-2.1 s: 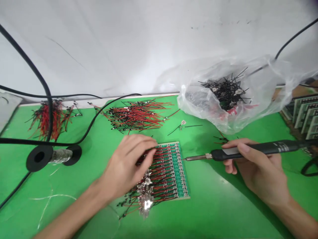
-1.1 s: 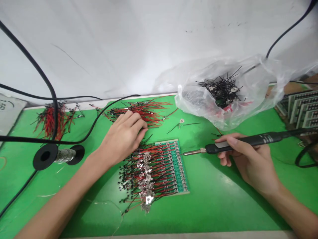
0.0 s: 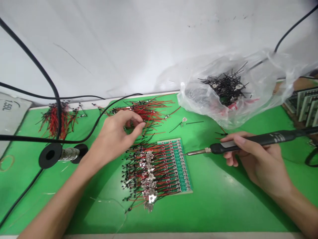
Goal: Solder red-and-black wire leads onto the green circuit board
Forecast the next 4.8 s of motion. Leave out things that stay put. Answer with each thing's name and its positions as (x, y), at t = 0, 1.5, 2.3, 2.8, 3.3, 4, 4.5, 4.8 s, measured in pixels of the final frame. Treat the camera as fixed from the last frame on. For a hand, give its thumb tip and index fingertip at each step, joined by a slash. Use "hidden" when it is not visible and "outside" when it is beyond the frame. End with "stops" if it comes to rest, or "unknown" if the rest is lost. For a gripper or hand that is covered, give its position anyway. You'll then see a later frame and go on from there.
black soldering iron: (243, 143) (236, 142) (232, 142) (233, 143) (232, 143) (237, 144) (252, 150) (248, 151)
red-and-black wire lead: (143, 124) (165, 151) (165, 150) (165, 150) (166, 150) (166, 151) (165, 151) hidden
left hand: (144, 125)/(142, 124) (154, 159)/(164, 154) (158, 161)/(163, 155) (158, 162)/(164, 155) (160, 162)/(165, 155) (160, 162)/(165, 155) (161, 163)/(167, 155) (146, 138)/(147, 135)
right hand: (232, 137)/(223, 141) (227, 139)/(217, 141) (227, 137)/(217, 140) (225, 138)/(216, 140) (226, 138)/(216, 141) (233, 140)/(221, 141) (241, 144)/(229, 145) (238, 147)/(226, 147)

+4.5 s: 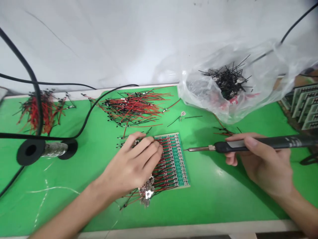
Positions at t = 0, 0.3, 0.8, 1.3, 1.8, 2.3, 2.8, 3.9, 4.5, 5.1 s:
black soldering iron: (251, 144) (248, 145) (247, 148) (242, 146) (240, 142) (234, 141) stops
red-and-black wire lead: hidden hidden (146, 119) (145, 108) (161, 143) (159, 149) (160, 151) stops
left hand: (158, 158)/(164, 150) (142, 132)/(143, 129) (145, 118)/(143, 119) (152, 117)/(145, 114) (155, 149)/(162, 145) (150, 157)/(157, 151) (152, 161)/(160, 153) stops
right hand: (240, 139)/(228, 140) (238, 141)/(225, 141) (232, 142)/(220, 145) (233, 142)/(221, 145) (231, 139)/(219, 141) (228, 138)/(217, 139) (228, 138)/(217, 139) (228, 136)/(217, 139) (227, 136)/(216, 139) (232, 138)/(220, 139)

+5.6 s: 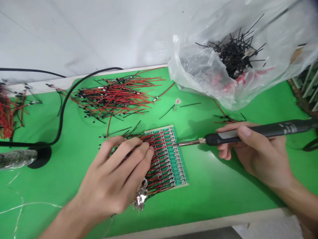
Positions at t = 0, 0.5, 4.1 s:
black soldering iron: (240, 134) (244, 136) (247, 154)
right hand: (236, 129)/(221, 131) (242, 131)/(226, 132) (246, 152)/(228, 143)

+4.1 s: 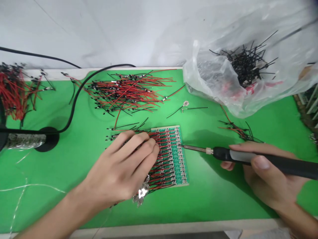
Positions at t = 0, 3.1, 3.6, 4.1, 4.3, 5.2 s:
black soldering iron: (251, 159) outside outside outside (276, 139) (245, 140)
right hand: (250, 158)/(233, 147) outside outside unknown

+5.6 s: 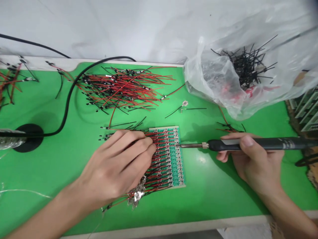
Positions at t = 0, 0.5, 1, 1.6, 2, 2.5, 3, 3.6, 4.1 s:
black soldering iron: (243, 144) (245, 145) (250, 145) (254, 145) (250, 145) (247, 145) (250, 147) (254, 147) (253, 147)
right hand: (238, 138)/(225, 138) (240, 137)/(227, 138) (245, 138)/(230, 138) (247, 137)/(232, 137) (242, 137)/(227, 137) (239, 139)/(226, 139) (242, 142)/(228, 140) (247, 141)/(231, 140) (243, 140)/(230, 139)

